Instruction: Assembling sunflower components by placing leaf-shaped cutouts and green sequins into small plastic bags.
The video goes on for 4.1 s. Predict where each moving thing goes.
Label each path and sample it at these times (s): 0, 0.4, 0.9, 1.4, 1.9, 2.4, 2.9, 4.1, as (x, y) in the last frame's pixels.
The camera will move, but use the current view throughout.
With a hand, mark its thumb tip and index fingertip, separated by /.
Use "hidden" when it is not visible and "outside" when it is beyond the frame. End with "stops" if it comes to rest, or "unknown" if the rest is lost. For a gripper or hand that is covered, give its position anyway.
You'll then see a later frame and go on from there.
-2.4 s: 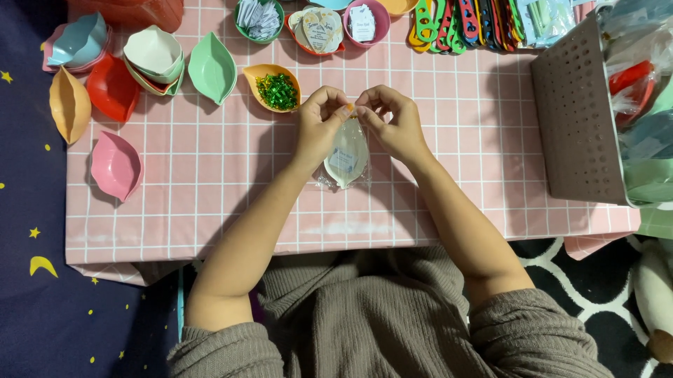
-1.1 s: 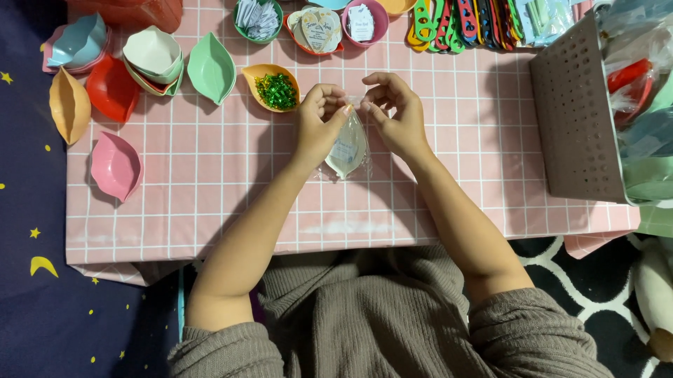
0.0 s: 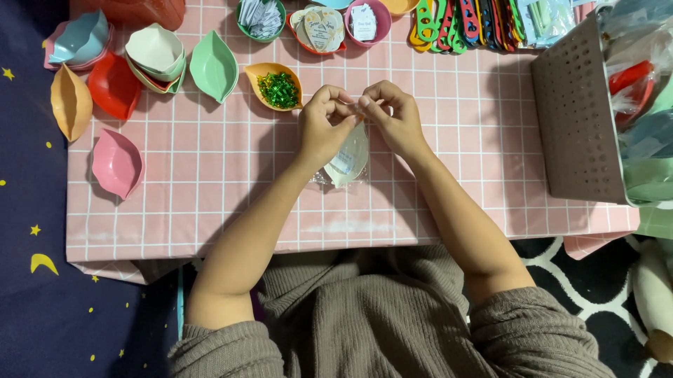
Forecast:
bagged white leaf-shaped dish: (348, 155) (348, 145) (360, 135) (457, 112) outside (658, 64) outside (643, 114)
left hand: (357, 116)/(352, 103) (349, 98)/(339, 92) (347, 95)/(349, 93) (357, 106)/(356, 103) (362, 117)/(365, 104) (364, 121)/(366, 105) (365, 123)/(367, 104) (365, 135)/(361, 105)
right hand: (361, 97)/(360, 104) (346, 120)/(347, 91) (358, 110)/(362, 101) (477, 94)/(484, 80) outside outside outside (376, 118)/(385, 82)

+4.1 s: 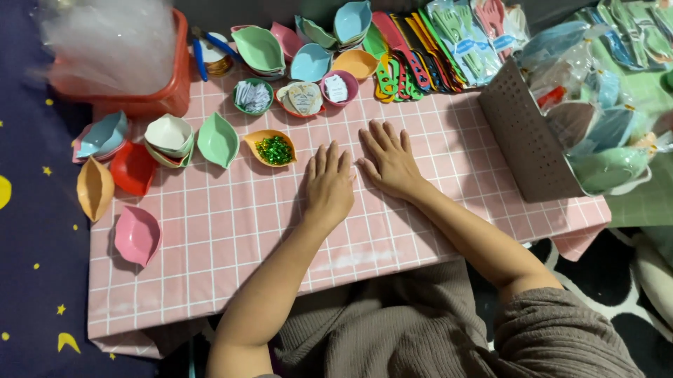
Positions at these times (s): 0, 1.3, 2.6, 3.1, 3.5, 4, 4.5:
clear plastic bag: hidden (62, 74) (336, 158) (327, 160) (345, 172) (360, 182) (362, 177)
left hand: (353, 177)/(346, 153) (96, 76)/(94, 86) (314, 144)/(315, 133) (296, 138)/(298, 129) (317, 149)/(319, 140) (319, 154)/(324, 152) (335, 161)/(322, 148)
right hand: (360, 161)/(362, 131) (356, 159)/(354, 128) (356, 174)/(355, 167) (359, 177)/(354, 166) (369, 154)/(357, 154) (363, 152)/(361, 154) (368, 141)/(369, 159)

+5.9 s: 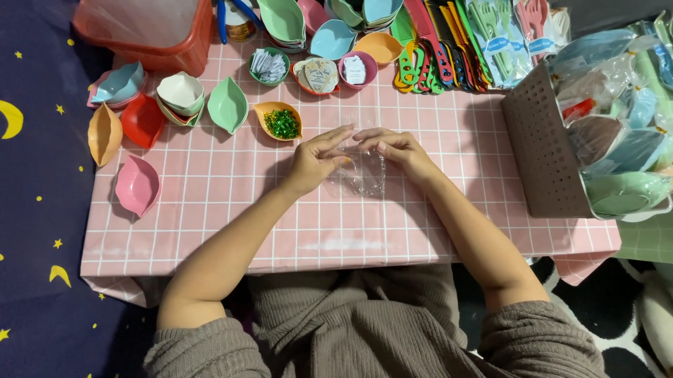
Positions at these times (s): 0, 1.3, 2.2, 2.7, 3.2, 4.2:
clear plastic bag: (359, 168) (360, 166) (355, 168) (373, 183) (363, 195) (363, 184)
left hand: (352, 160)/(353, 129) (344, 154)/(346, 122) (342, 159)/(337, 112) (353, 161)/(352, 145) (352, 159)/(356, 154) (288, 161)/(281, 137)
right hand: (374, 146)/(358, 149) (377, 140)/(360, 140) (381, 130)/(365, 123) (362, 158)/(360, 133) (352, 166)/(351, 147) (374, 148)/(377, 160)

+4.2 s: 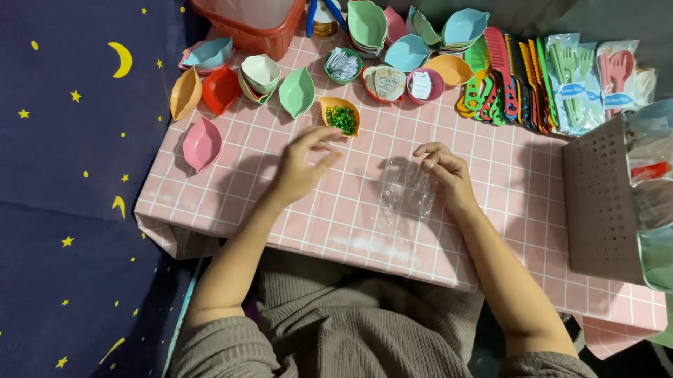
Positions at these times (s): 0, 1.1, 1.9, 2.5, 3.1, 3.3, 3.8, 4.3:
clear plastic bag: (405, 194) (397, 208) (394, 211) (399, 209) (426, 207) (418, 202) (415, 202) (412, 202)
pink leaf-shaped dish: (201, 144) (352, 145) (387, 144) (392, 151) (402, 156) (403, 158) (409, 156) (408, 155)
left hand: (342, 154)/(341, 131) (364, 145)/(358, 120) (386, 148)/(377, 132) (389, 149)/(388, 124) (392, 132)/(400, 129) (395, 138)/(403, 137) (399, 148)/(405, 138) (394, 148)/(404, 142)
right hand: (425, 163)/(425, 175) (409, 170)/(412, 182) (405, 179)/(406, 182) (413, 168)/(416, 169) (416, 157)/(421, 159) (419, 158)/(423, 157) (436, 131)/(434, 135) (425, 87)/(421, 76)

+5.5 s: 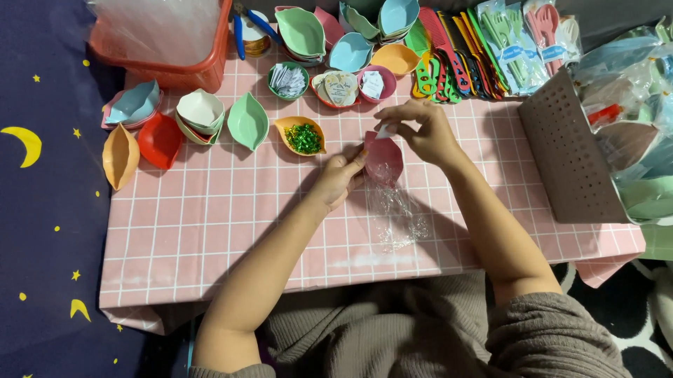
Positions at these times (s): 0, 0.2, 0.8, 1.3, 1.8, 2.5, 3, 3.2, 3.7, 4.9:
clear plastic bag: (397, 207) (396, 208) (394, 204) (389, 203) (390, 200) (367, 199) (366, 201) (361, 202) (364, 201) (364, 190)
pink leaf-shaped dish: (383, 160) (382, 161) (380, 160) (379, 161) (375, 159) (375, 173) (373, 184) (371, 188) (371, 196) (367, 188)
small white paper label: (385, 131) (380, 154) (378, 162) (376, 163) (374, 160) (374, 176) (371, 187) (368, 192) (367, 199) (364, 191)
left hand: (369, 152)/(372, 146) (371, 152)/(374, 143) (370, 154)/(370, 143) (368, 155)/(363, 133) (365, 152)/(361, 131) (368, 153)/(367, 136) (365, 154)/(365, 150) (364, 154)/(361, 152) (368, 151)/(359, 141) (355, 152)/(355, 151)
right hand: (383, 128)/(376, 117) (378, 151)/(374, 129) (397, 172)/(391, 144) (396, 169)/(388, 144) (390, 163)/(382, 132) (387, 169)/(373, 141) (382, 169)/(372, 153) (384, 172)/(367, 153) (382, 165)/(378, 163) (379, 154)/(381, 149)

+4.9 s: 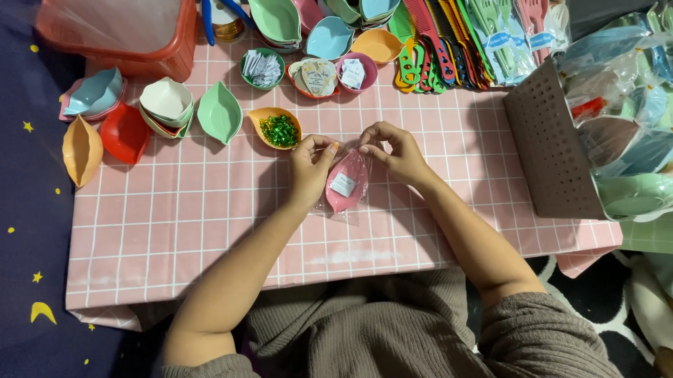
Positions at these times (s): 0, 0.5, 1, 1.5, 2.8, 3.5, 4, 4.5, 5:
clear plastic bag: (343, 184) (343, 184) (343, 177) (345, 176) (349, 182) stops
pink leaf-shaped dish: (346, 182) (345, 184) (345, 182) (349, 182) (351, 187) (349, 186) (355, 188) stops
small white paper label: (343, 185) (343, 187) (344, 185) (347, 182) (351, 185) stops
left hand: (335, 143)/(334, 143) (347, 146)/(342, 136) (353, 149)/(354, 140) (351, 148)/(342, 135) (347, 150)/(345, 146) stops
right hand: (358, 146)/(360, 142) (357, 146)/(359, 142) (371, 131)/(377, 106) (358, 139)/(352, 156) (352, 152)/(346, 152) (354, 150)/(353, 151) (353, 149)/(353, 151) (357, 145)/(355, 149) (350, 153)/(351, 150)

